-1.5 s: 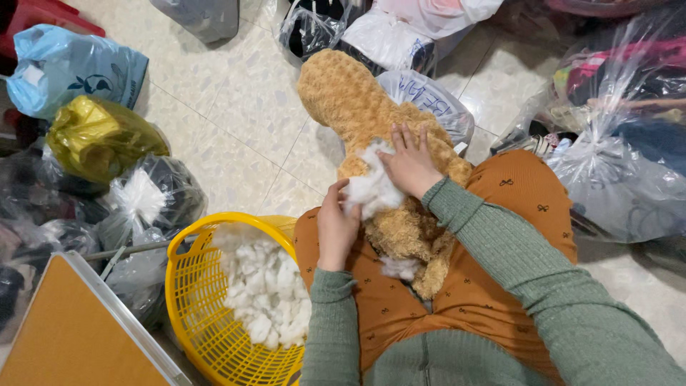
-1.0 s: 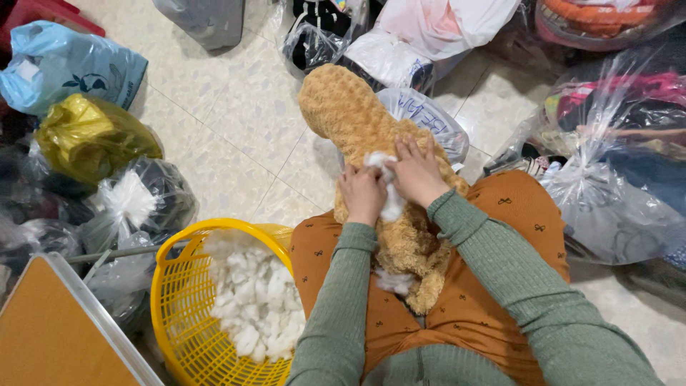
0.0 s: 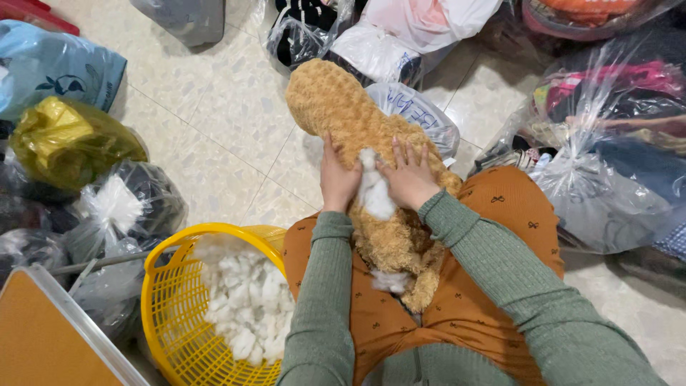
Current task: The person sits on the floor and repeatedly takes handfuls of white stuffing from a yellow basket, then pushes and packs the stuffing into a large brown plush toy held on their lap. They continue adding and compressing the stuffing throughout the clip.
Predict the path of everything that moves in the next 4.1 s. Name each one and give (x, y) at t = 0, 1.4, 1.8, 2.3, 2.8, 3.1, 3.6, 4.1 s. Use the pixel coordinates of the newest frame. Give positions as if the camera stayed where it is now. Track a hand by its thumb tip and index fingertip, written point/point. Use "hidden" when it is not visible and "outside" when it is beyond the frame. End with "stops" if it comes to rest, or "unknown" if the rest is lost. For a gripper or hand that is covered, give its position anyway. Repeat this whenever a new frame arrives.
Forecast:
small tuft of white stuffing: (390, 281) (390, 281) (390, 281) (390, 281) (390, 281) (397, 282) (375, 207) (380, 175)
left hand: (362, 159)/(324, 127) (353, 141)/(354, 99) (369, 154)/(339, 108) (368, 153)/(339, 113) (367, 220)/(354, 209) (388, 287)/(379, 277) (354, 216)/(351, 215) (368, 177)/(369, 163)
right hand: (398, 184)/(376, 162) (407, 187)/(396, 146) (409, 182)/(396, 145) (408, 183)/(395, 146) (402, 184)/(394, 142) (403, 186)/(395, 143) (395, 175)/(388, 145) (395, 181)/(393, 174)

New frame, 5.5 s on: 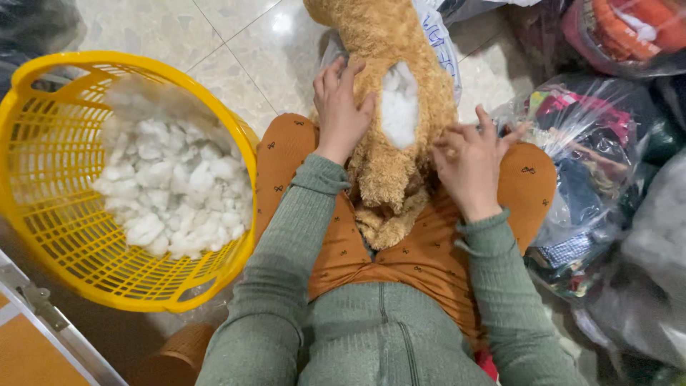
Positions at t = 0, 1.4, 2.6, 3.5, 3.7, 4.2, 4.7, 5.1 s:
large brown plush toy: (391, 102) (382, 94) (388, 86) (383, 88) (384, 91) (376, 92) stops
left hand: (372, 96)/(359, 64) (389, 95)/(380, 68) (400, 71)/(362, 39) (393, 71)/(368, 41) (391, 70)/(363, 37) (357, 14)/(319, 34) (371, 52)/(354, 28) (357, 53)/(337, 40)
right hand: (434, 151)/(437, 145) (416, 93)/(421, 87) (416, 74)/(434, 54) (418, 53)/(429, 37) (417, 52)/(426, 15) (391, 67)/(403, 47) (389, 111)/(396, 89) (411, 86)/(428, 67)

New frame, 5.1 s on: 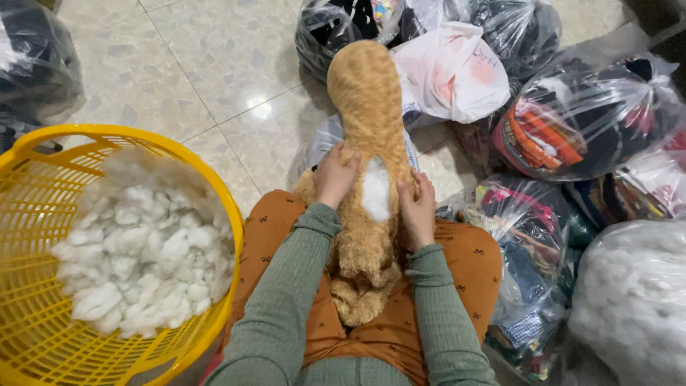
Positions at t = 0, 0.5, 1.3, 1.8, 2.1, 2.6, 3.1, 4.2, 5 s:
large brown plush toy: (370, 188) (370, 175) (385, 169) (382, 177) (382, 177) (382, 174) (370, 170) (381, 175) (381, 185)
left hand: (357, 156)/(338, 143) (362, 187)/(328, 153) (323, 105)/(327, 95) (375, 192)/(365, 154) (346, 168)/(349, 164) (289, 137)/(293, 131) (302, 140)/(296, 128) (342, 162)/(329, 134) (353, 161)/(341, 141)
right hand: (400, 185)/(412, 170) (413, 192)/(434, 166) (446, 159)/(450, 148) (402, 201)/(414, 180) (410, 197)/(416, 166) (357, 236)/(361, 231) (383, 184)/(399, 173) (402, 188)/(414, 157) (388, 173)/(388, 177)

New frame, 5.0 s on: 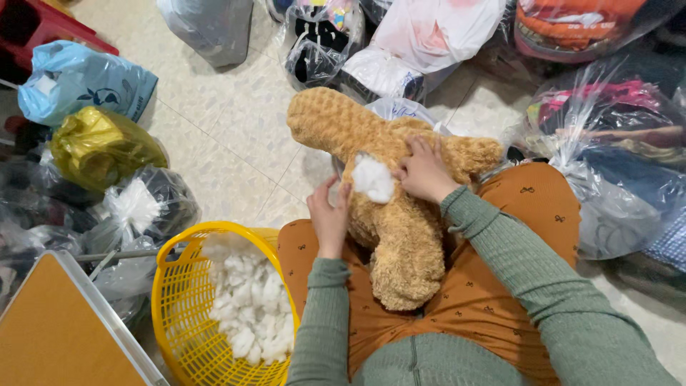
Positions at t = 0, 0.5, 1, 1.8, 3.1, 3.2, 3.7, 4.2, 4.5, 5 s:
large brown plush toy: (394, 188) (395, 192) (392, 196) (388, 206) (342, 141) (334, 127) (351, 159) (382, 149) (364, 153) (430, 83)
left hand: (351, 188)/(335, 178) (371, 201)/(345, 178) (405, 216)/(398, 198) (326, 171)/(331, 181) (229, 127)/(227, 106) (207, 128)/(203, 105) (253, 162)/(256, 156) (313, 174)/(316, 170) (266, 147)/(266, 135) (296, 89)/(299, 88)
right hand: (396, 173)/(403, 173) (392, 206)/(408, 204) (386, 194)/(396, 199) (391, 212)/(408, 210) (445, 16)/outside outside (433, 81)/(412, 53) (465, 121)/(454, 109) (466, 126)/(455, 86) (560, 5)/outside

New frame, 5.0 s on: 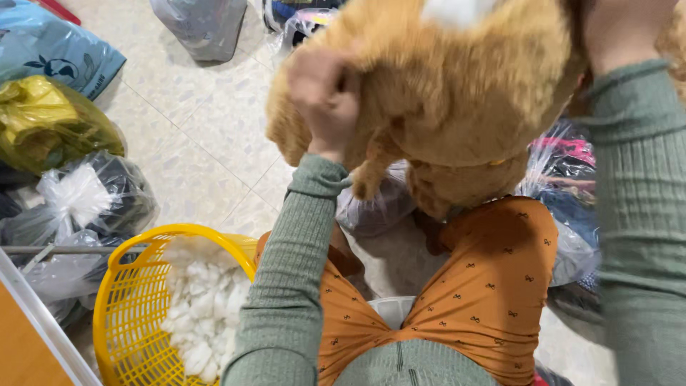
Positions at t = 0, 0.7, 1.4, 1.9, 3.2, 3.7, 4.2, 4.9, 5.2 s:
large brown plush toy: (456, 86) (442, 145) (453, 160) (466, 160) (467, 156) (454, 155) (445, 155) (498, 160) (436, 179)
left hand: (347, 63)/(353, 61) (393, 167)/(397, 161) (415, 213)/(406, 207) (431, 218)/(412, 196) (418, 183)/(392, 195) (375, 172)/(370, 181) (386, 190)/(364, 180) (434, 215)/(436, 205) (397, 253)/(398, 251)
right hand: (559, 44)/(564, 42) (559, 128)/(549, 111) (510, 147)/(505, 135) (536, 141)/(524, 124) (480, 163)/(491, 111) (490, 164)/(526, 115) (522, 122)/(530, 110) (564, 110)/(571, 96) (442, 157)/(430, 137)

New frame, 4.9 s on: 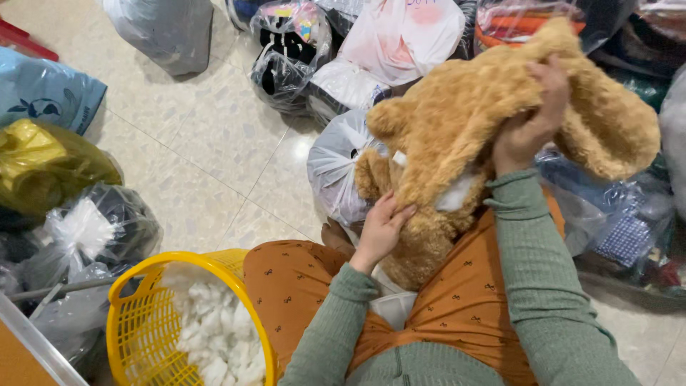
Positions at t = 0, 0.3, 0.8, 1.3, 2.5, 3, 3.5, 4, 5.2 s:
large brown plush toy: (466, 145) (412, 169) (383, 192) (377, 192) (380, 211) (374, 205) (372, 196) (381, 195) (391, 199)
left hand: (411, 209)/(412, 198) (384, 248)/(385, 245) (325, 255)/(322, 244) (325, 241)/(319, 230) (319, 232)/(315, 221) (319, 212)/(317, 202) (307, 198)/(307, 193) (311, 196)/(312, 194) (312, 204)/(314, 201)
right hand: (527, 83)/(533, 67) (414, 145)/(398, 126) (384, 213)/(378, 200) (392, 205)/(386, 189) (428, 165)/(407, 153) (442, 159)/(420, 146) (397, 187)/(413, 167) (440, 139)/(445, 110) (461, 110)/(459, 104)

